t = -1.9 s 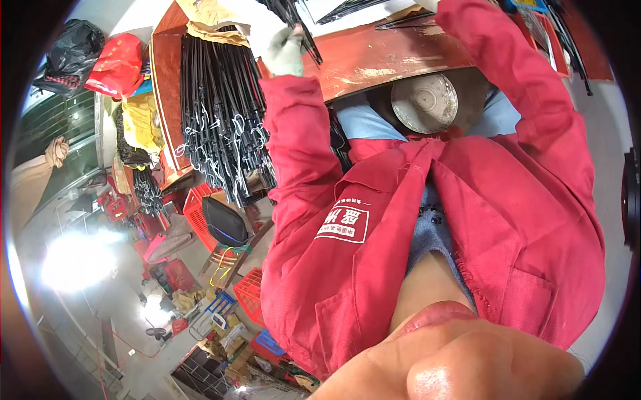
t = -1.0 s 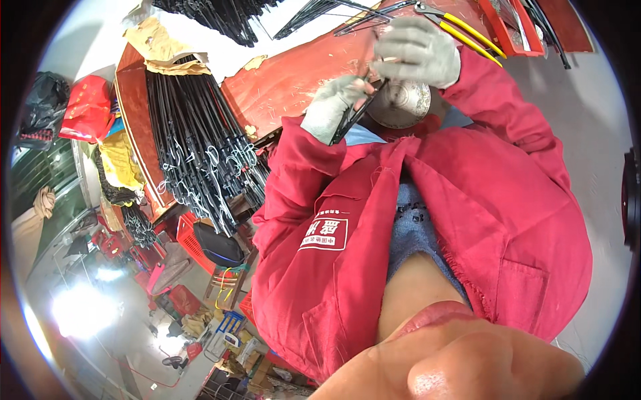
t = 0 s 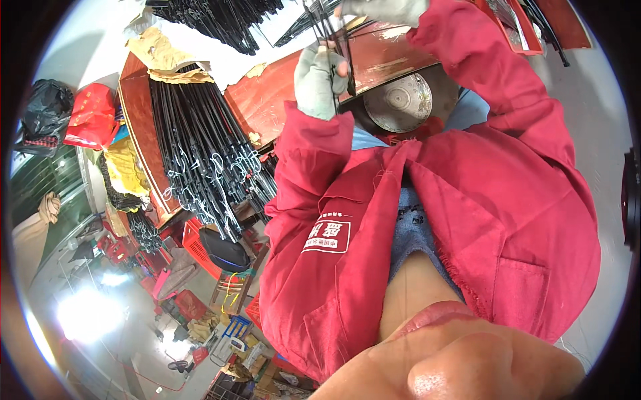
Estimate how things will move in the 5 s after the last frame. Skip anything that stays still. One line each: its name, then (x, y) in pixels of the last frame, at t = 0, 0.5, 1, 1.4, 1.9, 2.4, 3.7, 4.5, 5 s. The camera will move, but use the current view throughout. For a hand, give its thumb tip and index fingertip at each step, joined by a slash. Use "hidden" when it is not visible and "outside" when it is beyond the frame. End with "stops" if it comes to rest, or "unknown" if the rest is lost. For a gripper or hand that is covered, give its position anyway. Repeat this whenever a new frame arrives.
bundle of black umbrella ribs: (332, 40) (301, 68) (336, 56) (323, 42) (321, 36) (340, 26) (325, 16) (354, 39) (372, 60)
left hand: (325, 50)/(333, 45) (316, 60)/(316, 55) (342, 58)/(342, 51) (345, 54)/(344, 47) (332, 43)/(334, 37) (345, 43)/(350, 38) (340, 28)/(340, 22) (370, 65)/(389, 62) (358, 29)/(350, 7)
right hand: (355, 17)/(345, 16) (396, 39)/(392, 33) (373, 72)/(378, 69) outside (363, 48)/(366, 45) (377, 31)/(359, 21) (394, 14)/outside (350, 34)/(346, 41) (391, 100)/(386, 95)

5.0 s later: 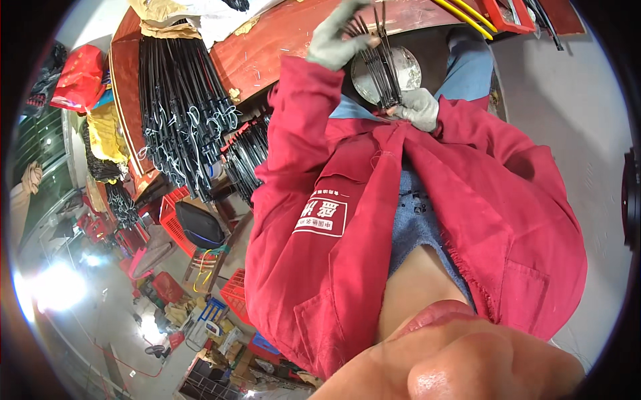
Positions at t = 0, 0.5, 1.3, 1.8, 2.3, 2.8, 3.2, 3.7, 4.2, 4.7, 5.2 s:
bundle of black umbrella ribs: (380, 68) (369, 64) (358, 61) (352, 35) (356, 41) (353, 40) (350, 40) (331, 54) (333, 40) (350, 38) (355, 40)
left hand: (372, 34)/(368, 9) (387, 93)/(367, 60) (333, 16)/outside (353, 24)/(347, 5) (359, 31)/(356, 12) (346, 30)/(343, 14) (344, 31)/(338, 16) (323, 38)/(324, 27) (321, 17)/(321, 7) (349, 22)/(349, 14) (355, 23)/(353, 13)
right hand: (390, 111)/(386, 104) (387, 116)/(380, 111) (381, 117)/(376, 114) (370, 35)/(363, 24) (366, 39)/(367, 33) (362, 40)/(362, 33) (367, 38)/(362, 28) (416, 17)/outside outside (385, 16)/(370, 3) (382, 17)/(369, 4)

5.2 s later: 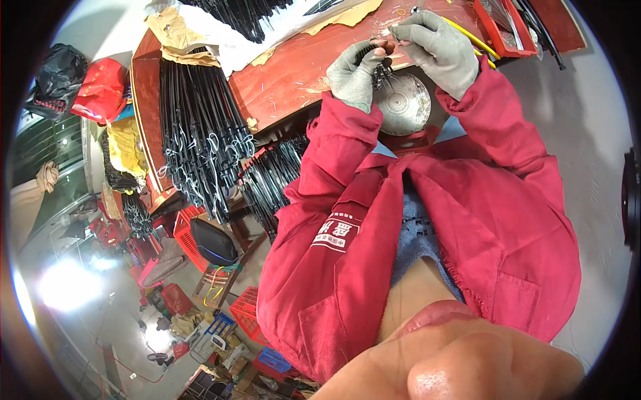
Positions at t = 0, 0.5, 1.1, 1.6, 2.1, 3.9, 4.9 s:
bundle of black umbrella ribs: (380, 68) (383, 65) (378, 60) (384, 69) (362, 120) (409, 127) (404, 130)
thin metal wire: (388, 35) (385, 35) (373, 43) (377, 103) (378, 144) (418, 174) (417, 177)
left hand: (380, 51)/(378, 42) (385, 50)/(385, 41) (375, 57)/(381, 43) (384, 61)/(385, 47) (367, 114)/(373, 99) (413, 132)/(426, 118) (410, 133)/(418, 120)
right hand: (404, 45)/(391, 32) (409, 40)/(391, 28) (390, 42)/(371, 27) (406, 46)/(392, 36) (430, 225)/(419, 199) (416, 78)/(413, 78) (390, 72)/(384, 74)

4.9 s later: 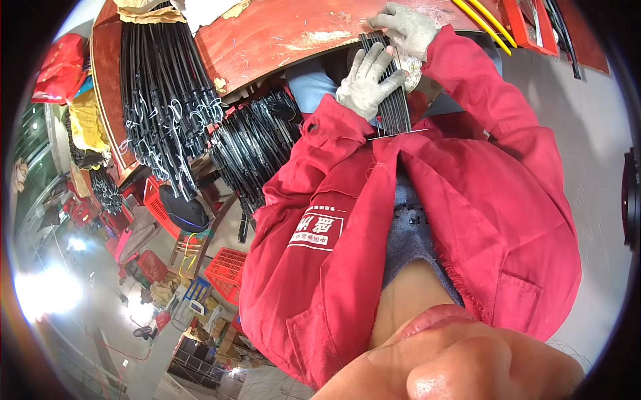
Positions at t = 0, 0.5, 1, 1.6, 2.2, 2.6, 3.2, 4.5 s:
bundle of black umbrella ribs: (387, 85) (380, 82) (329, 22) outside outside (393, 1) (378, 5) (369, 6)
black umbrella shaft: hidden hidden hidden hidden hidden (213, 69) (218, 36) outside
thin metal wire: (397, 134) (385, 126) (266, 51) hidden hidden hidden hidden hidden
left hand: (392, 89)/(403, 76) (385, 84)/(398, 73) (337, 34)/(342, 16) outside (256, 47)/(244, 40) (226, 94)/(224, 84) (234, 41)/(233, 24) outside
right hand: (377, 24)/(369, 26) (398, 26)/(396, 17) (389, 73)/(382, 76) outside outside (390, 3)/outside (376, 8)/outside (369, 7)/outside

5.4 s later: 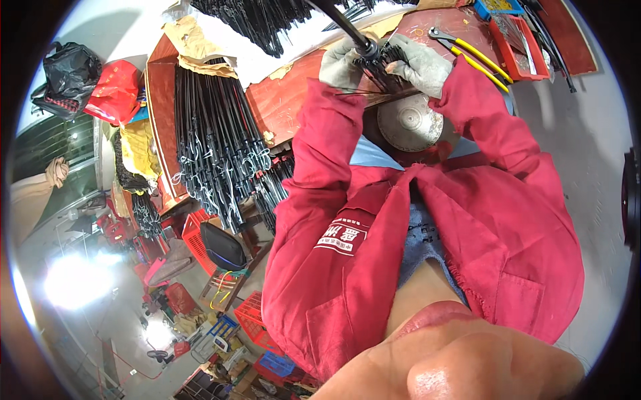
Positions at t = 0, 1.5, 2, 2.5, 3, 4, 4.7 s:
bundle of black umbrella ribs: (384, 68) (365, 71) (359, 76) (363, 77) (364, 75) (359, 71) (355, 76)
yellow-handled pliers: (470, 56) (470, 56) (470, 56) (470, 56) (470, 56) (418, 74) (418, 78)
black umbrella shaft: (365, 46) (344, 51) (324, 50) (329, 50) (339, 53) (338, 51) (341, 61)
thin metal wire: (359, 91) hidden (370, 46) (362, 54) (366, 60) (368, 62) hidden
left hand: (356, 53)/(366, 35) (380, 71)/(360, 46) (364, 53)/(334, 38) (368, 63)/(339, 29) (372, 66)/(350, 28) (365, 58)/(348, 41) (370, 70)/(352, 53)
right hand: (387, 69)/(382, 55) (376, 81)/(368, 65) (383, 56)/(376, 32) (375, 61)/(367, 51) (371, 62)/(362, 53) (425, 83)/(413, 66) (447, 85)/(427, 48)

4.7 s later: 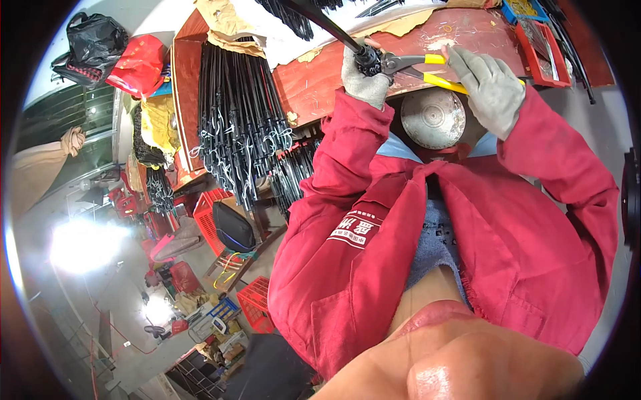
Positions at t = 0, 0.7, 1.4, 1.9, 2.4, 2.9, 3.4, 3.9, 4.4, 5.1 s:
bundle of black umbrella ribs: (374, 68) (372, 68) (372, 65) (373, 67) (388, 63) (397, 54) (472, 78) (407, 77) (407, 92) (410, 93)
yellow-handled pliers: (434, 70) (436, 89) (435, 76) (434, 80) (443, 74) (453, 54) stops
black umbrella shaft: (361, 52) (359, 52) (359, 49) (360, 50) (378, 45) (324, 78) (435, 104) (411, 89) (405, 99) (407, 101)
left hand: (389, 63)/(372, 45) (373, 55)/(371, 46) (391, 62)/(367, 42) (388, 70)/(373, 47) (366, 44)/(378, 40) (381, 50)/(353, 51) (439, 103)/(430, 75) (410, 89)/(395, 65) (400, 96)/(382, 74) (400, 98)/(383, 86)
right hand: (464, 85)/(446, 45) (467, 95)/(450, 58) (453, 78)/(436, 43) (435, 95)/(421, 72) (457, 89)/(464, 79) (443, 78)/(435, 64) (466, 81)/(463, 59) (424, 100)/(420, 79) (416, 100)/(413, 74) (414, 101)/(405, 75)

